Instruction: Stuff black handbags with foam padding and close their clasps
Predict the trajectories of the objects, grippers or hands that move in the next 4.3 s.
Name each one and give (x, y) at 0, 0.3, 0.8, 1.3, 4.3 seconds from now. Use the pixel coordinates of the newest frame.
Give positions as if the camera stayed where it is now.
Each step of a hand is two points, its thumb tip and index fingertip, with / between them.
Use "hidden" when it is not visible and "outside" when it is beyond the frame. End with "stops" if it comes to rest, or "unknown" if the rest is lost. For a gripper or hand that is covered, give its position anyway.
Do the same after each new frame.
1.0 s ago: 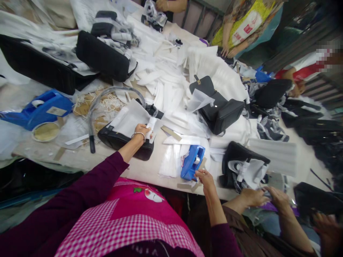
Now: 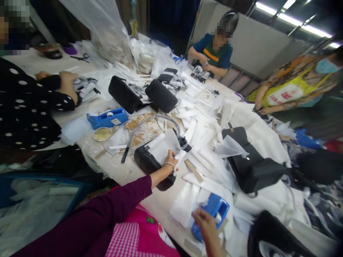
black handbag with foam sheet: (158, 158) (155, 158) (155, 158) (155, 158) (148, 149)

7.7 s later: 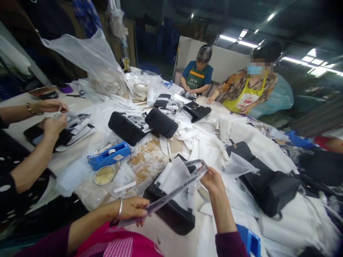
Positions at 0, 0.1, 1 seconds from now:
plastic-wrapped bag strap: (174, 193) (174, 191) (185, 167)
left hand: (148, 215)/(150, 218) (155, 214)/(158, 214) (180, 194)/(179, 197)

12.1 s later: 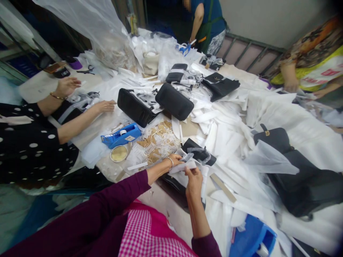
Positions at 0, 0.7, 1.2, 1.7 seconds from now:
black handbag with foam sheet: (181, 183) (180, 182) (189, 180) (182, 186)
plastic-wrapped bag strap: (189, 156) (194, 150) stops
small white foam wrap: (183, 167) (181, 163) stops
flat brown strip: (223, 188) (223, 188) (223, 188) (226, 179)
right hand: (188, 168)/(188, 167) (187, 159)/(189, 161) (213, 181)/(210, 178) (229, 186)/(229, 188)

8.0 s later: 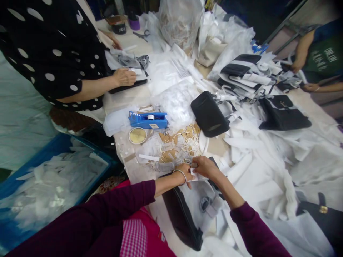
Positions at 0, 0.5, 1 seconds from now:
plastic-wrapped bag strap: hidden (218, 178) (211, 172)
right hand: (196, 171)/(194, 167) (195, 171)/(194, 173) (203, 186)/(193, 175)

